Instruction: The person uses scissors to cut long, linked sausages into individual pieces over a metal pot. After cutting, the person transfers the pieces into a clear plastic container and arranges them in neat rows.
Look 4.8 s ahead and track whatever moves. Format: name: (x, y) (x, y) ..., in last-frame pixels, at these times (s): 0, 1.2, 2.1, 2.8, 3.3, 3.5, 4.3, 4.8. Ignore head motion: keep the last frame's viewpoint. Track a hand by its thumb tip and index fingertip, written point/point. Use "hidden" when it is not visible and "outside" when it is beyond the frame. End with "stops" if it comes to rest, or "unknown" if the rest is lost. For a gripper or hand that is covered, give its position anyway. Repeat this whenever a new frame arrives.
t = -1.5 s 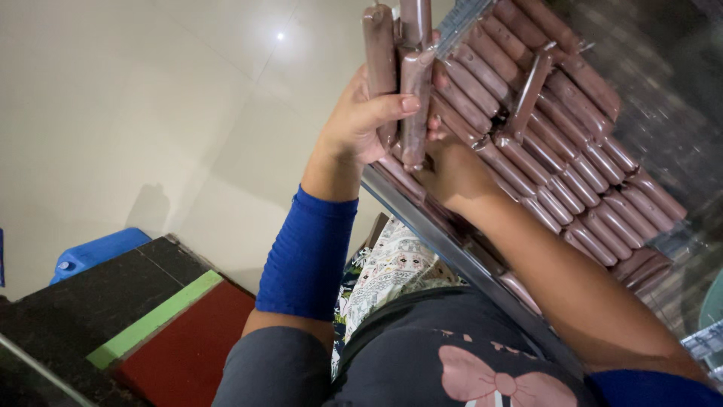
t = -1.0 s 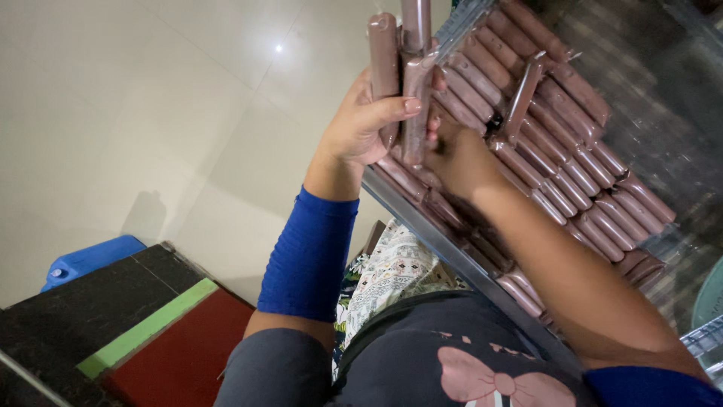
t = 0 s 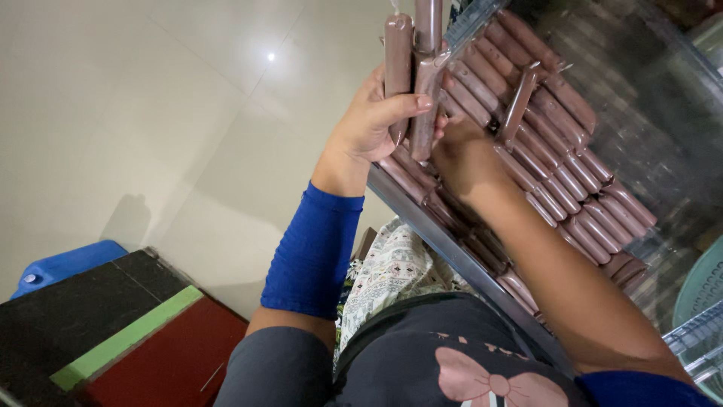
small bunch of wrapped sausages: (413, 81) (419, 75) (428, 54) (446, 80) (420, 68) (446, 60) hidden hidden
wrapped pink-brown sausage: hidden hidden (444, 5) (533, 57) hidden hidden hidden hidden
left hand: (421, 104)/(435, 59) (429, 100)/(441, 59) (448, 87)/(442, 48) (454, 114)/(459, 61) (440, 79)/(445, 57) (467, 92)/(465, 63) (477, 84)/(493, 83) (469, 88)/(508, 88)
right hand: (434, 141)/(436, 127) (426, 128)/(431, 113) (458, 140)/(468, 120) (530, 63)/(519, 62) (459, 111)/(463, 97) (499, 76)/(484, 73) (487, 128)/(499, 112) (584, 159)/(589, 147)

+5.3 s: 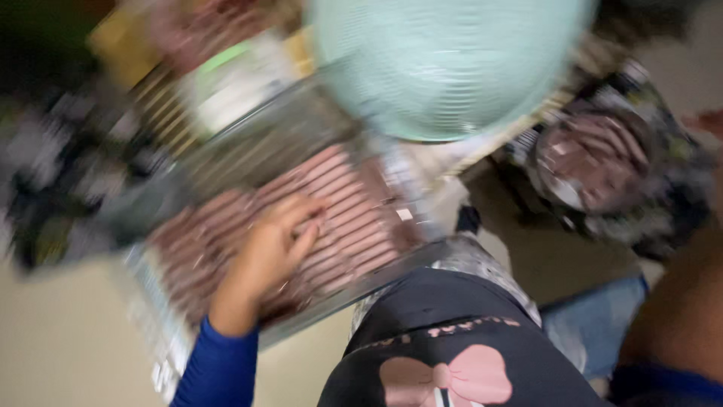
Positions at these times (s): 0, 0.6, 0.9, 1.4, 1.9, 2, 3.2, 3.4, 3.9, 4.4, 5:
large bunch of wrapped sausages: hidden (581, 172) (566, 178) (570, 186) (574, 176) (571, 178) (557, 81) (330, 139) (213, 262) (239, 245) (159, 332)
left hand: (317, 227)/(326, 206) (562, 195)/(565, 187) (542, 184)/(536, 168) (558, 183)/(545, 174) (566, 184)/(544, 165) (563, 184)/(541, 166) (526, 119)/(488, 74) (335, 177)/(290, 142) (212, 288)/(190, 263) (237, 265)/(225, 257) (157, 340)/(147, 301)
right hand: (700, 110)/(687, 119) (601, 181)/(596, 192) (590, 173)/(595, 183) (581, 181)/(578, 182) (581, 168)/(574, 168) (577, 170)/(565, 174) (551, 112)/(536, 92) (343, 162)/(330, 132) (230, 254)/(232, 241) (247, 225)/(248, 218) (195, 220)/(199, 200)

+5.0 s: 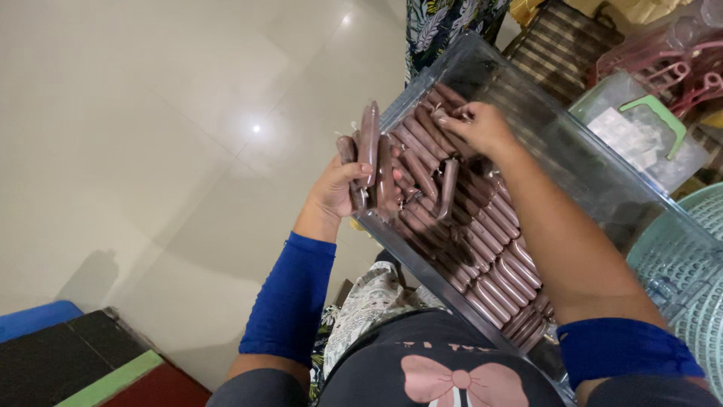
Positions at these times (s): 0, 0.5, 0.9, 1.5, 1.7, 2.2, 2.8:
large bunch of wrapped sausages: (371, 165) (374, 166) (376, 168) (379, 166) (377, 166) (369, 168) (358, 174)
wrapped pink-brown sausage: (454, 136) (451, 108) (457, 115) (457, 112) (450, 110) (453, 117) (453, 117)
wrapped pink-brown sausage: (447, 188) (447, 188) (447, 188) (447, 188) (447, 188) (455, 190) (418, 194)
left hand: (365, 170)/(384, 131) (370, 171)/(392, 134) (375, 170)/(396, 146) (377, 169)/(396, 143) (377, 170)/(398, 144) (366, 177)/(385, 130) (352, 183)/(373, 145)
right hand: (441, 123)/(455, 115) (445, 119)/(453, 101) (476, 145)/(489, 122) (479, 128)/(487, 120) (474, 125)/(479, 122) (458, 182)/(470, 176) (405, 216)/(418, 197)

